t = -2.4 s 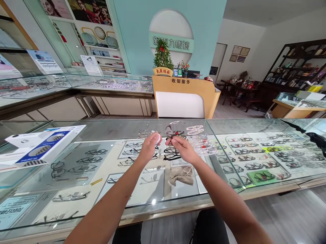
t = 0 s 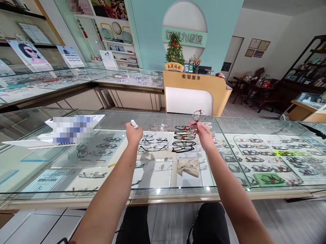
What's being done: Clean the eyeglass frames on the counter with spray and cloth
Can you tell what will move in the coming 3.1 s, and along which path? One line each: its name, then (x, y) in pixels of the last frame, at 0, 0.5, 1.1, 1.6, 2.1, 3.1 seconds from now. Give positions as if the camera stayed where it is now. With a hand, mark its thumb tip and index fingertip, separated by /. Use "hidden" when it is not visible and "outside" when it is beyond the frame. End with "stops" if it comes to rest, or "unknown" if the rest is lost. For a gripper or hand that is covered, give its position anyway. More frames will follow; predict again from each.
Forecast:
beige cleaning cloth: (188, 167) (188, 167) (184, 145) (174, 130) (173, 126) (175, 126)
round reddish-brown eyeglasses: (196, 121) (196, 120) (197, 120) (189, 124) (182, 129) (177, 131)
left hand: (141, 129)/(135, 123) (193, 166)/(190, 161) (186, 140)/(184, 141) (175, 131)/(176, 125) (170, 136)/(176, 124) (177, 132)/(174, 124)
right hand: (197, 123)/(190, 125) (198, 122)/(190, 124) (199, 121)/(192, 123) (191, 125)/(185, 130) (185, 130)/(179, 137) (180, 134)/(176, 143)

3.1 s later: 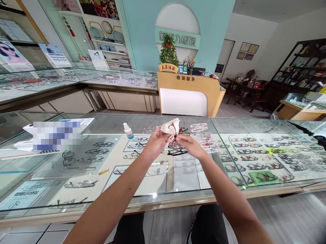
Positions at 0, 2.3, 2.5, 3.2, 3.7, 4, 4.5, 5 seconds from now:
beige cleaning cloth: (171, 129) (171, 130) (169, 132) (168, 131) (169, 133) (176, 140) stops
round reddish-brown eyeglasses: (173, 134) (171, 136) (169, 138) (169, 137) (181, 129) stops
left hand: (173, 135)/(170, 127) (171, 132)/(165, 138) (169, 128)/(168, 137) (165, 126)/(165, 135) (174, 132)/(172, 140) (181, 139)/(177, 142) (176, 134)/(177, 141) (181, 138)/(181, 137)
right hand: (175, 138)/(171, 146) (174, 137)/(169, 148) (171, 139)/(166, 152) (173, 138)/(166, 148) (184, 129)/(176, 134) (182, 129)/(174, 133) (178, 133)/(169, 138) (180, 131)/(173, 135)

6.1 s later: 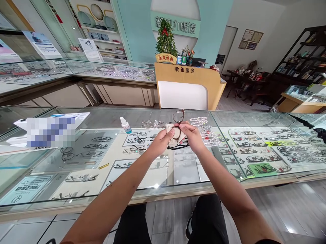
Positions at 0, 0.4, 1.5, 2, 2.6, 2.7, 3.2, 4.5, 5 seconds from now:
beige cleaning cloth: (174, 134) (172, 134) (173, 134) (173, 134) (174, 133) (174, 135) (174, 133) (186, 166) (187, 165)
round reddish-brown eyeglasses: (177, 125) (176, 126) (176, 125) (176, 125) (176, 125) (177, 125) (180, 123) (188, 119) (188, 118)
left hand: (177, 130)/(179, 133) (175, 128)/(176, 131) (177, 130)/(177, 130) (179, 131)/(177, 130) (180, 132)/(179, 132) (177, 130)/(178, 131) (172, 127)/(174, 134) (192, 166)/(187, 165) (185, 143)/(187, 136)
right hand: (179, 126)/(176, 130) (176, 129)/(174, 133) (177, 127)/(174, 132) (178, 126)/(173, 130) (178, 126)/(174, 130) (176, 127)/(174, 132) (183, 123)/(179, 127) (192, 119)/(188, 122) (192, 119)/(188, 124)

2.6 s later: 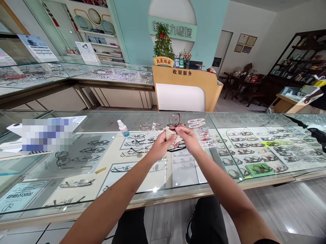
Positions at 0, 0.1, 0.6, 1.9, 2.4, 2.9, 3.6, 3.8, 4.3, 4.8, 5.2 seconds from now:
beige cleaning cloth: (172, 136) (172, 137) (171, 135) (184, 168) stops
round reddish-brown eyeglasses: (174, 127) (174, 127) (178, 125) (186, 121) (186, 120) (182, 122) (177, 125) (174, 126) (169, 127) stops
left hand: (178, 134)/(177, 134) (175, 132)/(175, 133) (170, 129)/(172, 136) (190, 168)/(186, 167) (183, 144)/(185, 138) (173, 132)/(174, 124) (173, 133)/(174, 123) (174, 134)/(175, 124) (158, 124)/(157, 115) (159, 124)/(155, 119) (160, 125)/(159, 123)
right hand: (175, 128)/(172, 132) (174, 129)/(172, 134) (180, 125)/(177, 129) (189, 121)/(185, 124) (190, 121)/(185, 126) (187, 123)/(182, 126) (181, 125)/(178, 128) (180, 125)/(177, 128) (176, 130)/(172, 134) stops

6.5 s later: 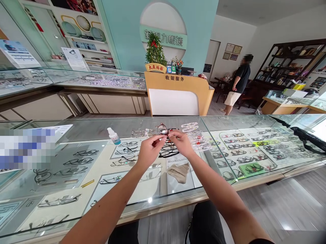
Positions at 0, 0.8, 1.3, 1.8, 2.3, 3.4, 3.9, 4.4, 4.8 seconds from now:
round reddish-brown eyeglasses: (165, 131) (150, 128) (143, 138) (144, 139) (144, 140) (144, 139) (156, 131) (163, 126) (169, 127)
left hand: (166, 138)/(166, 139) (151, 129)/(149, 131) (140, 141)/(141, 141) (141, 142)/(142, 142) (139, 142)/(141, 142) (138, 144)/(140, 143) (157, 133)/(154, 133) (166, 122)/(156, 129) (156, 122)/(154, 122)
right hand: (168, 135)/(166, 138) (174, 131)/(172, 134) (180, 127)/(183, 138) (179, 127)/(181, 140) (177, 128)/(180, 141) (176, 127)/(180, 141) (170, 133)/(175, 139) (167, 138)/(166, 136) (181, 127)/(180, 128)

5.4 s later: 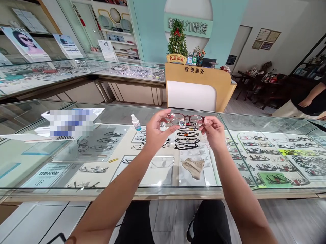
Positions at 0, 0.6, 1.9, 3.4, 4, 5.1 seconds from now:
round reddish-brown eyeglasses: (187, 120) (186, 120) (186, 119) (185, 119) (188, 122) (174, 133)
left hand: (180, 126)/(171, 111) (182, 129)/(170, 115) (179, 123)/(171, 112) (180, 123)/(171, 112) (181, 126)/(179, 118) (178, 130)/(169, 135)
right hand: (204, 120)/(204, 120) (202, 120)/(199, 117) (193, 126)/(202, 119) (192, 125)/(200, 118) (191, 128)/(201, 119) (177, 140)/(170, 138)

